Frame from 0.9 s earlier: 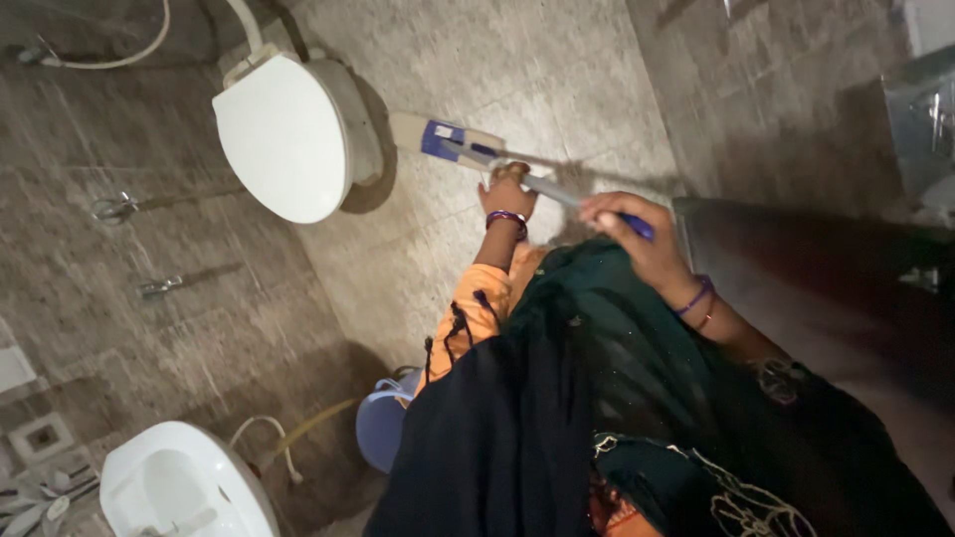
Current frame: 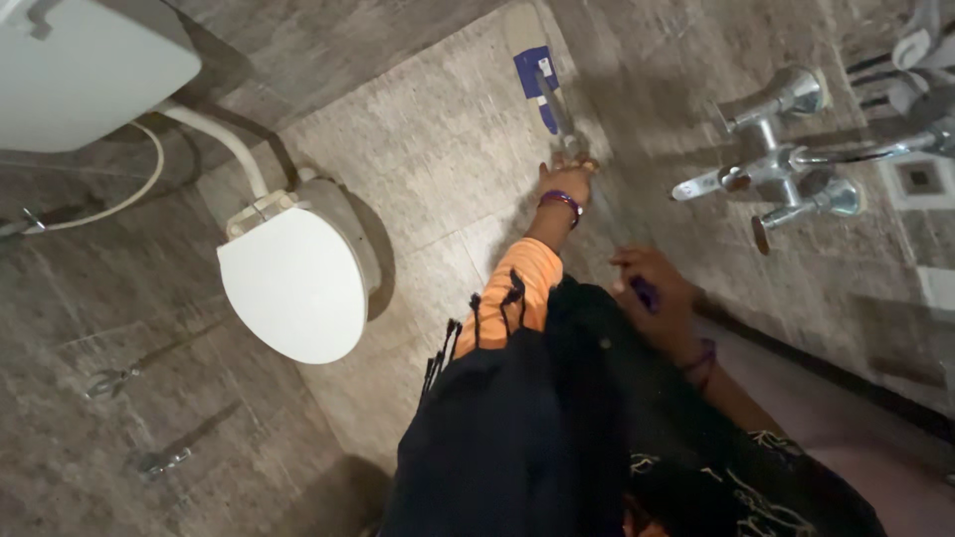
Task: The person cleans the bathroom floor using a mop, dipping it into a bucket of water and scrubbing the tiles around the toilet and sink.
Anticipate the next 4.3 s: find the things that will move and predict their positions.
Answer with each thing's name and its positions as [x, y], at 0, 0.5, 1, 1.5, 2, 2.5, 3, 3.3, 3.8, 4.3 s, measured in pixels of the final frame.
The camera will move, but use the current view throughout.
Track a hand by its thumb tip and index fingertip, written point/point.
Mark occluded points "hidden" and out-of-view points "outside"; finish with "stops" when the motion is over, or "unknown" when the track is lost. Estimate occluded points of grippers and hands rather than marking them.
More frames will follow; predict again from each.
flat mop with grey pole and blue head: [569, 146] [480, 216] [549, 277] [742, 312] [666, 447] outside outside outside outside outside
left hand: [582, 177]/[595, 165] [504, 235]/[508, 217] [582, 281]/[577, 264] [759, 334]/[756, 307] [698, 438]/[681, 416] [550, 514]/[521, 499] [648, 536]/[623, 516] outside/[753, 504] [769, 527]/[745, 491] outside/[549, 531]
right hand: [611, 285]/[621, 280] [568, 301]/[566, 299] [715, 335]/[711, 363] outside/[922, 478] outside outside outside outside outside outside

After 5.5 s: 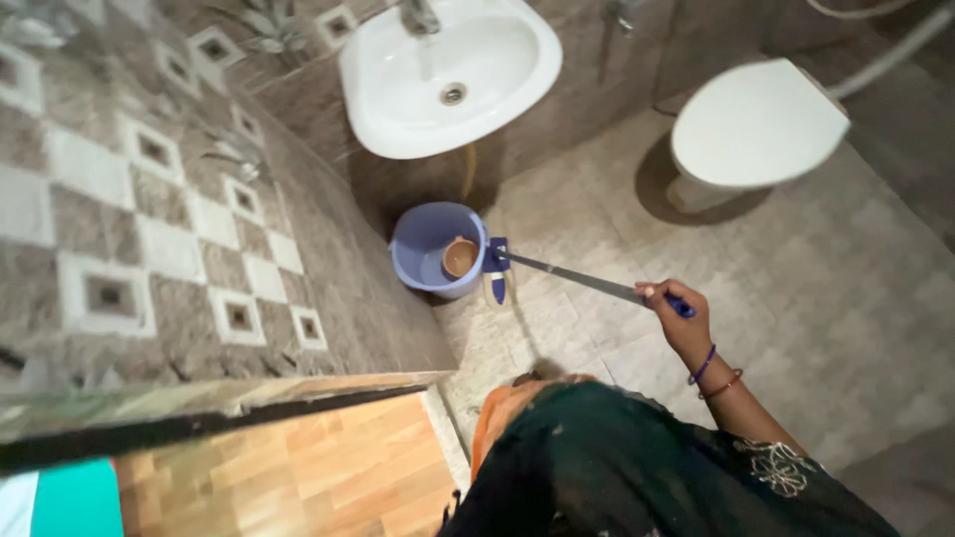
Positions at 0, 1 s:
flat mop with grey pole and blue head: [570, 274] [672, 334]
left hand: [507, 430]/[491, 412] [555, 519]/[539, 510]
right hand: [642, 293]/[643, 303] [738, 335]/[733, 354]

